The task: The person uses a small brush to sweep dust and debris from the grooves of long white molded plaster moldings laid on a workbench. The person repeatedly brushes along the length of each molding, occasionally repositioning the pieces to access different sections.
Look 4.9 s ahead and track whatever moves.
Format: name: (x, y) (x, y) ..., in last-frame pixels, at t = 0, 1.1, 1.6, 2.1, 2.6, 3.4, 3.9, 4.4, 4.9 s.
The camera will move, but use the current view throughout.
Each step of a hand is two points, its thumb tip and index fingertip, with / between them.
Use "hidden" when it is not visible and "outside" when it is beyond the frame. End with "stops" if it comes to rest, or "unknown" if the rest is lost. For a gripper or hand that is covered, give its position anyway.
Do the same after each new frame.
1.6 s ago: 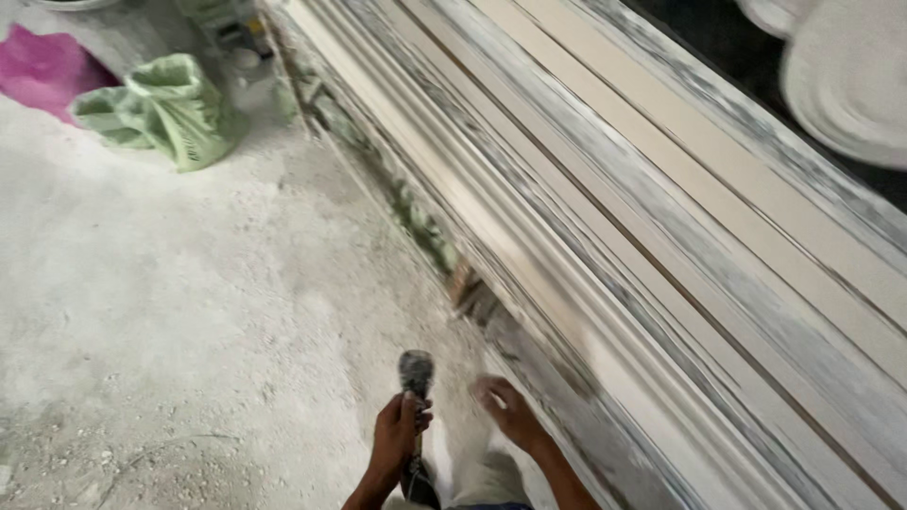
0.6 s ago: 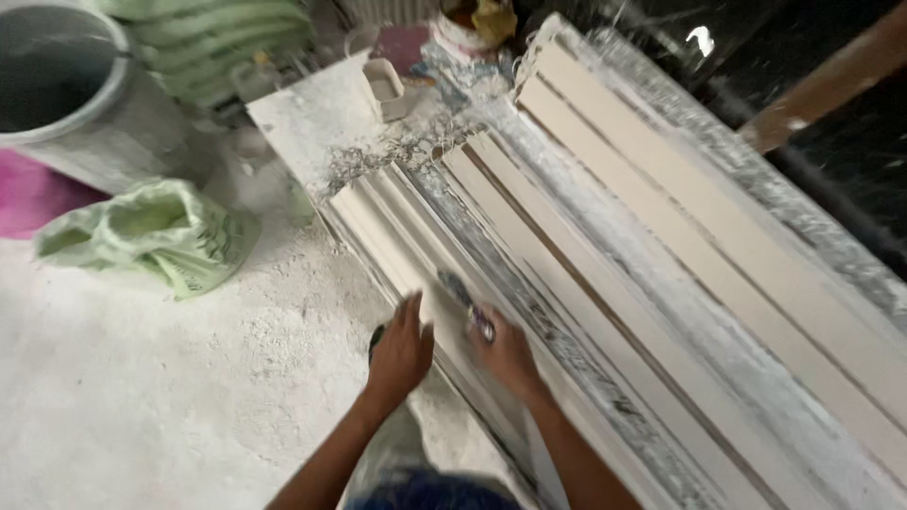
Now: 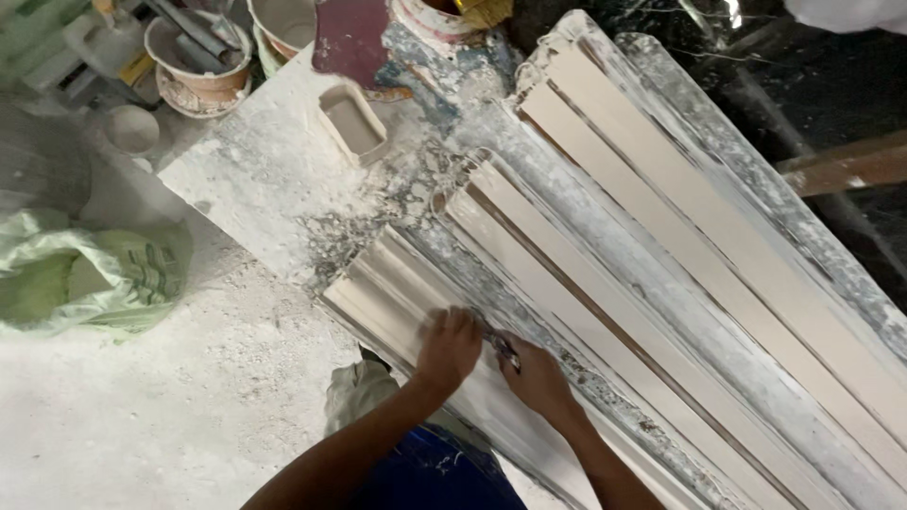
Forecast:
small plaster-crusted brush: (496, 341) (420, 236) (429, 237) (454, 250) (513, 300) (612, 423) (659, 457) (680, 467) outside
left hand: (468, 337)/(467, 317) (416, 253)/(423, 252) (406, 222)/(434, 223) (448, 248)/(467, 240) (498, 292)/(513, 291) (601, 410)/(600, 399) (651, 443)/(650, 436) (670, 446)/(673, 441) (697, 508)/(692, 502)
right hand: (497, 356)/(494, 330) (405, 320)/(426, 281) (552, 434)/(587, 429) (561, 431)/(595, 427) (591, 452)/(625, 453) (631, 495)/(656, 499) (634, 497)/(657, 496) outside outside

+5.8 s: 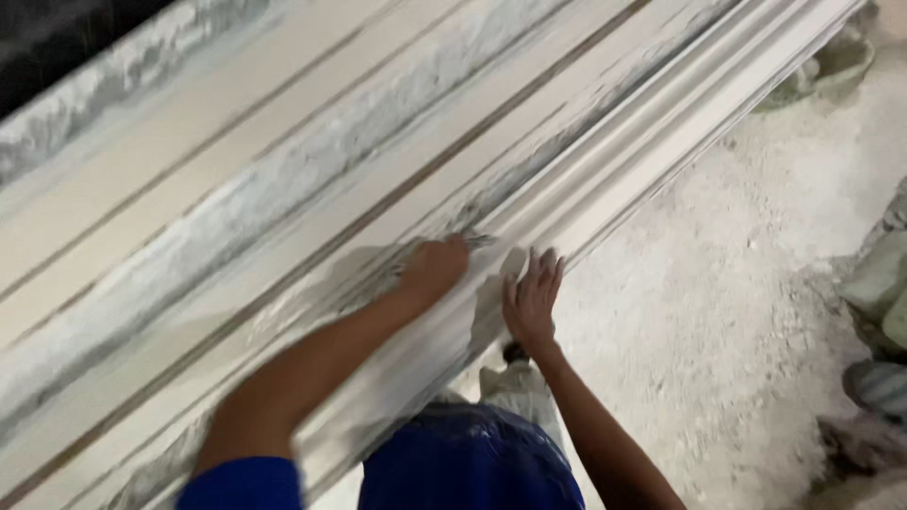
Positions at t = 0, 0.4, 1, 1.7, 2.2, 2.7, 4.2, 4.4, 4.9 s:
small plaster-crusted brush: (472, 242) (519, 199) (564, 162) (637, 109) (691, 84) (746, 57) outside (863, 39) outside
left hand: (454, 259)/(450, 257) (512, 201)/(503, 201) (556, 171)/(551, 171) (622, 124)/(615, 127) (675, 95)/(669, 94) (726, 68)/(719, 67) outside (866, 50)/(848, 46) (902, 161)/(890, 154)
right hand: (506, 278)/(529, 253) (592, 238)/(610, 207) (639, 217)/(652, 181) (661, 175)/(679, 144) (748, 108)/(766, 80) (827, 54)/(843, 30) (875, 67)/(897, 32) (904, 93)/outside (890, 198)/(880, 194)

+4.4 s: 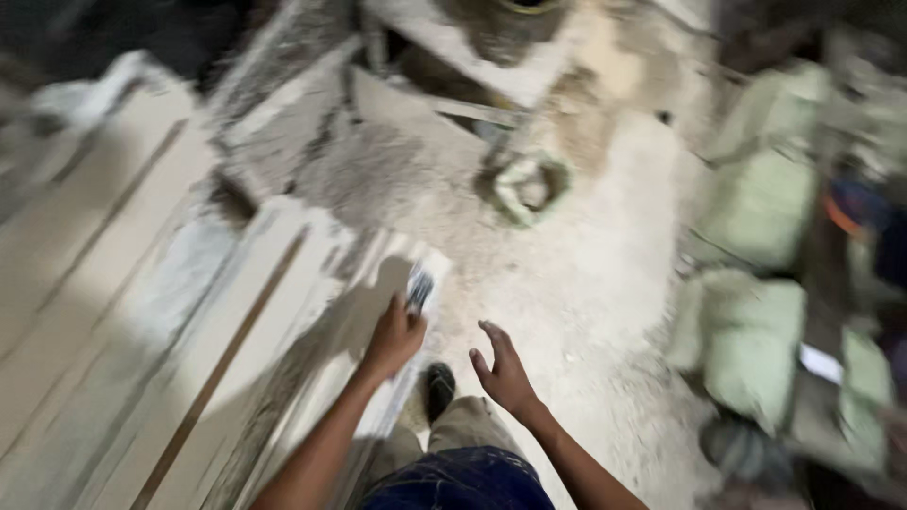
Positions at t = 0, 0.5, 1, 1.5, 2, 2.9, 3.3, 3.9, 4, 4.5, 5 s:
small plaster-crusted brush: (418, 296) (451, 478) outside outside outside outside outside outside outside outside outside
left hand: (421, 313)/(409, 305) outside/(444, 484) outside outside outside outside outside outside outside outside outside
right hand: (473, 353)/(483, 323) (486, 507)/(491, 483) outside outside outside outside outside outside outside outside outside

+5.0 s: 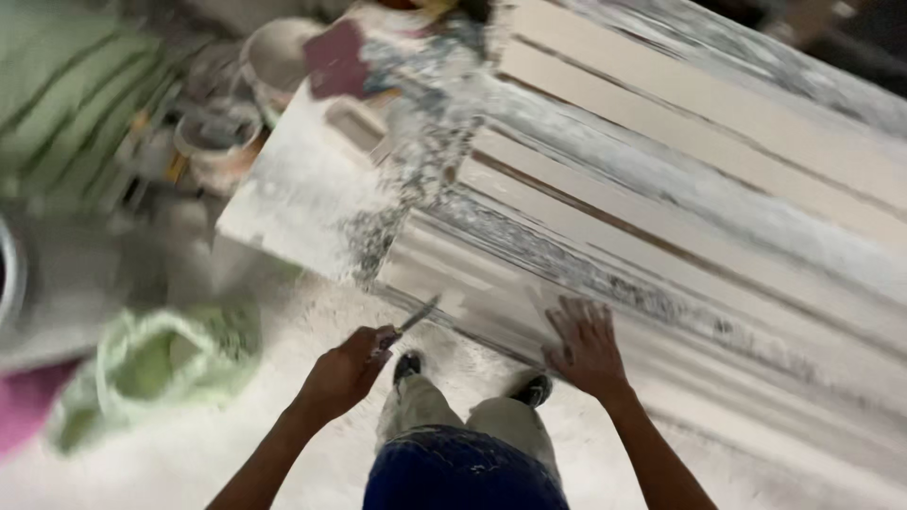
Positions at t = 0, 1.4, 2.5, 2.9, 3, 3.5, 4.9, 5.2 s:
small plaster-crusted brush: (408, 323) (496, 324) (584, 393) (676, 463) (674, 455) (706, 485) outside outside
left hand: (388, 353)/(393, 330) (467, 323)/(483, 320) (557, 397)/(567, 395) (646, 458)/(639, 452) (644, 456)/(642, 451) (673, 487)/(683, 484) outside outside
right hand: (551, 349)/(554, 315) (599, 421)/(639, 414) (618, 481)/(619, 469) outside/(640, 497) outside/(657, 504) outside outside outside

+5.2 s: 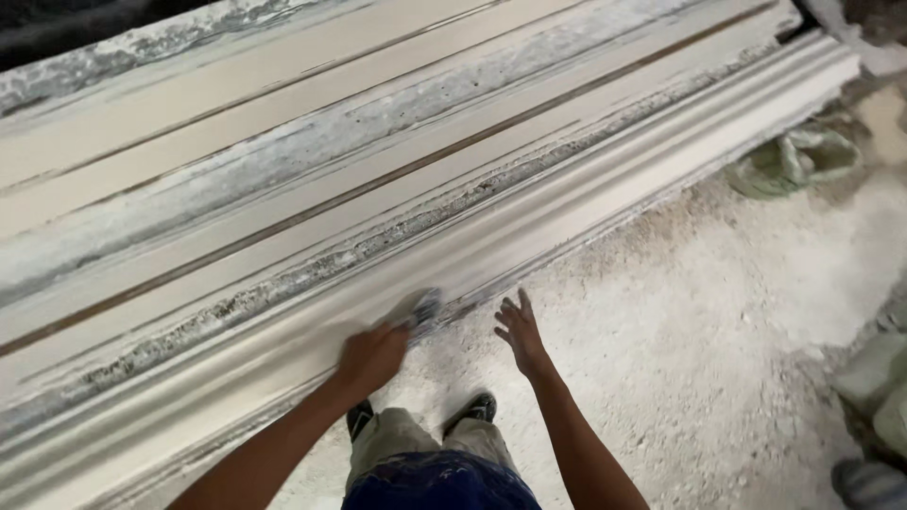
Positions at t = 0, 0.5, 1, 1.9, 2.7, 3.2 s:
small plaster-crusted brush: (418, 315) (468, 292) (487, 293) (548, 258) (573, 252) (569, 243)
left hand: (405, 339)/(413, 329) (443, 326)/(452, 316) (471, 325)/(477, 317) (527, 289)/(532, 279) (561, 279)/(559, 276) (562, 270)/(560, 265)
right hand: (505, 306)/(519, 291) (511, 294)/(531, 263) (524, 295)/(538, 276) (608, 243)/(619, 232) (612, 253)/(625, 231) (636, 233)/(628, 234)

